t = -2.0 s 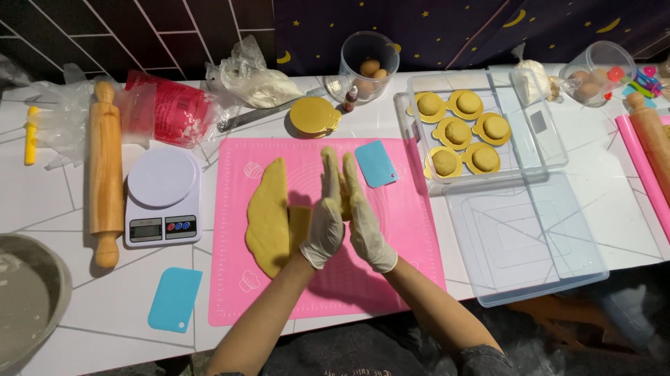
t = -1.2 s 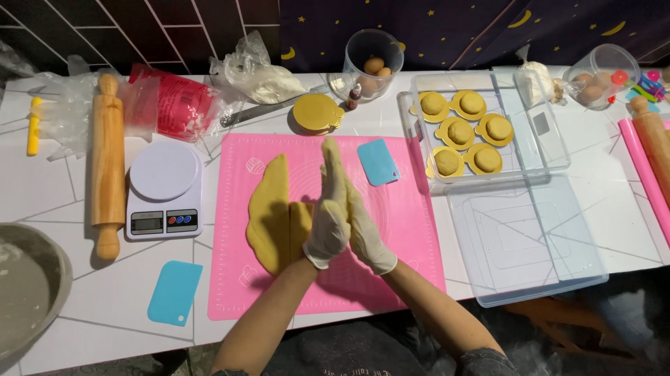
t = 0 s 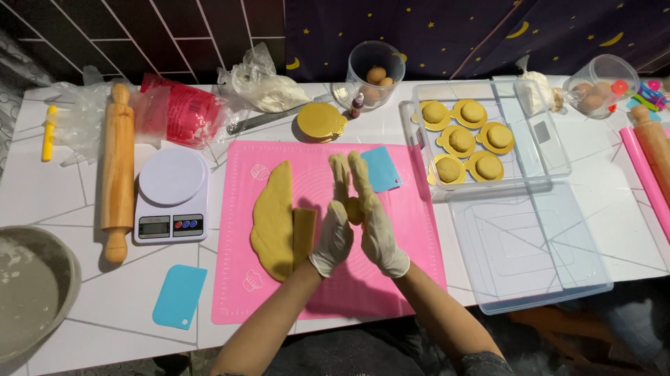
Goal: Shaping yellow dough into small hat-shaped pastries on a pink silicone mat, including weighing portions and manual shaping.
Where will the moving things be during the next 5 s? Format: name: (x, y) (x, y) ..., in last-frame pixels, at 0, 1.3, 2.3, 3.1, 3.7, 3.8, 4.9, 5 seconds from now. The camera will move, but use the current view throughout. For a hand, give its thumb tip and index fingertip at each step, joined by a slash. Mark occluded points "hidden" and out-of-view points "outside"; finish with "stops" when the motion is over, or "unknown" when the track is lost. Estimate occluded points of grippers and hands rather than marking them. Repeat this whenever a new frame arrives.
small yellow dough ball: (355, 211) (345, 185) (353, 193) (354, 193) (334, 184) (346, 185) (346, 184) (353, 188)
left hand: (342, 193)/(342, 160) (348, 197)/(339, 170) (358, 207)/(341, 181) (359, 202)/(346, 182) (341, 196)/(330, 176) (350, 197)/(341, 178) (352, 201)/(336, 176) (351, 199)/(342, 180)
right hand: (373, 179)/(363, 151) (339, 195)/(348, 178) (342, 196)/(348, 184) (342, 196)/(348, 178) (338, 197)/(347, 172) (340, 197)/(351, 172) stops

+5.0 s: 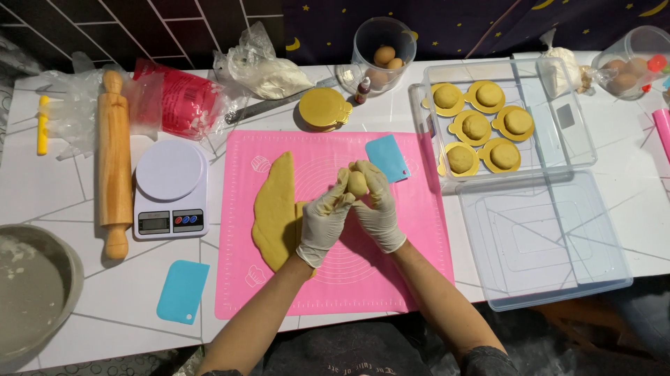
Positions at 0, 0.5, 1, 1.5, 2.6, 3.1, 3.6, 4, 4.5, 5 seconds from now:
small yellow dough ball: (357, 184) (339, 183) (347, 187) (354, 186) (350, 187) (350, 188) (334, 191) (329, 191) (362, 211) (338, 213)
left hand: (355, 195)/(345, 174) (334, 178)/(333, 168) (353, 190)/(343, 178) (343, 187)/(345, 183) (350, 193)/(340, 177) (360, 196)/(338, 163) (351, 196)/(340, 185) (348, 189)/(325, 158) (356, 190)/(346, 158) (315, 177)/(320, 138)
right hand: (342, 193)/(359, 165) (332, 202)/(349, 168) (359, 177)/(355, 171) (374, 183)/(359, 166) (349, 198)/(352, 166) (339, 199)/(345, 180) (332, 199)/(341, 171) (335, 198)/(339, 185) (373, 185)/(364, 148) (339, 208)/(346, 157)

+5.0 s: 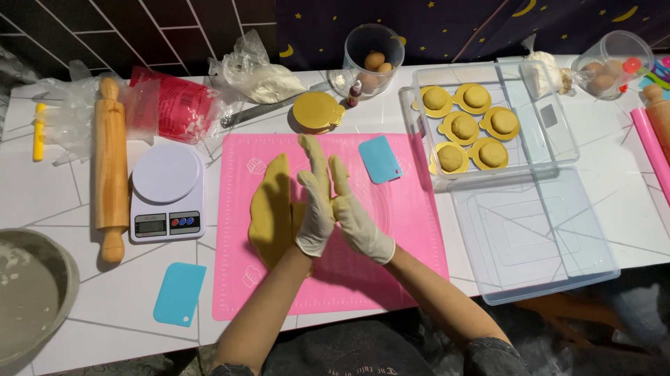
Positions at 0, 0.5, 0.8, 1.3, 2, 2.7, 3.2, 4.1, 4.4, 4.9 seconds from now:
small yellow dough ball: (332, 209) (338, 201) (355, 197) (354, 205) (358, 199) (342, 198) (347, 196) (352, 200) (340, 200) (345, 198)
left hand: (309, 173)/(313, 137) (299, 174)/(316, 126) (350, 191)/(336, 154) (321, 189)/(340, 137) (347, 186)/(337, 149) (325, 190)/(323, 137) (309, 180)/(316, 136) (319, 184)/(323, 136) (309, 182)/(322, 130) (305, 172)/(318, 132)
right hand: (333, 204)/(339, 155) (357, 181)/(348, 148) (379, 157)/(360, 127) (361, 167)/(343, 146) (362, 168)/(356, 130) (354, 181)/(349, 148) (373, 178)/(348, 146) (367, 185)/(352, 143) (370, 166)/(358, 135) (388, 175)/(360, 136)

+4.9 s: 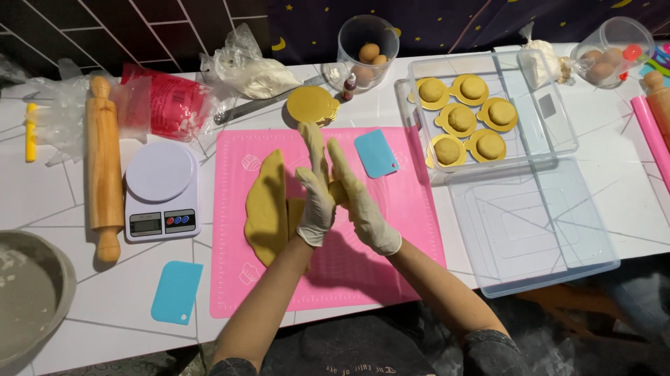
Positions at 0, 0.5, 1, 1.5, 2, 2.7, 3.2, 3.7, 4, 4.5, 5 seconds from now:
small yellow dough ball: (337, 192) (339, 193) (341, 192) (351, 187) (358, 188) (329, 191) (328, 176) (336, 196) (341, 199) (333, 198) (335, 193)
left hand: (296, 168)/(308, 127) (304, 174)/(308, 132) (310, 162)/(316, 135) (332, 193)/(332, 166) (333, 174)/(337, 143) (294, 150)/(302, 125) (316, 156)/(325, 141) (317, 159)/(318, 130) (318, 184)/(329, 138) (313, 167)/(315, 128) (308, 170)/(308, 132)
right hand: (379, 168)/(350, 129) (356, 175)/(338, 143) (369, 169)/(342, 134) (383, 153)/(349, 121) (379, 153)/(349, 123) (334, 189)/(329, 167) (364, 168)/(349, 149) (368, 165)/(349, 129) (350, 169)/(338, 139) (348, 176)/(339, 146) (348, 177)/(342, 147)

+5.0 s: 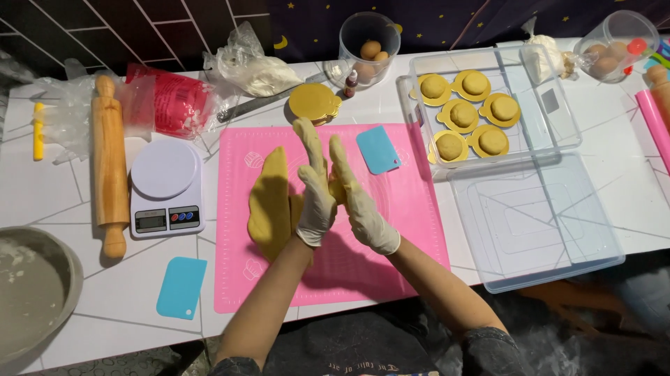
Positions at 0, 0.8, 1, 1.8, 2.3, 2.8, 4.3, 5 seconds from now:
small yellow dough ball: (336, 189) (343, 190) (352, 191) (331, 191) (373, 161) (376, 160) (334, 155) (331, 157)
round gold pastry board: (312, 101) (312, 101) (312, 101) (312, 101) (312, 101) (310, 102) (327, 148) (326, 148)
left hand: (310, 166)/(310, 129) (334, 185)/(330, 148) (325, 173)/(331, 137) (299, 165)/(289, 123) (299, 113)/(287, 107) (315, 112)/(291, 101) (327, 148)/(326, 136) (342, 161)/(323, 140)
right hand: (349, 173)/(343, 143) (353, 168)/(344, 137) (366, 168)/(350, 133) (339, 189)/(325, 166) (388, 149)/(357, 151) (391, 147)/(362, 147) (324, 165)/(339, 138) (328, 167)/(342, 139)

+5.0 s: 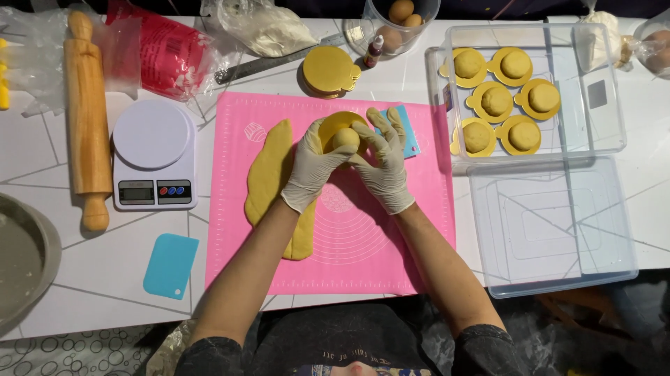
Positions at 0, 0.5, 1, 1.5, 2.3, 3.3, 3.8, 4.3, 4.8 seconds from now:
small yellow dough ball: (345, 140) (347, 142) (350, 146) (347, 148) (351, 150) (355, 150) (346, 138) (351, 145) (353, 150)
round gold pastry board: (342, 134) (346, 138) (351, 142) (350, 144) (356, 147) (360, 148) (350, 135) (354, 142) (355, 147)
left hand: (358, 147)/(338, 119) (353, 139)/(342, 122) (364, 150)/(350, 126) (358, 148)/(347, 127) (364, 154)/(353, 131) (362, 149)/(355, 130) (347, 136)/(338, 121) (350, 142)/(339, 134) (352, 145)/(344, 140)
right hand: (340, 151)/(361, 122) (357, 143)/(371, 114) (364, 138)/(362, 127) (362, 137)/(360, 132) (360, 139)/(361, 137) (365, 137)/(364, 139) (338, 149)/(351, 124) (348, 146)/(361, 130) (358, 140)/(362, 133)

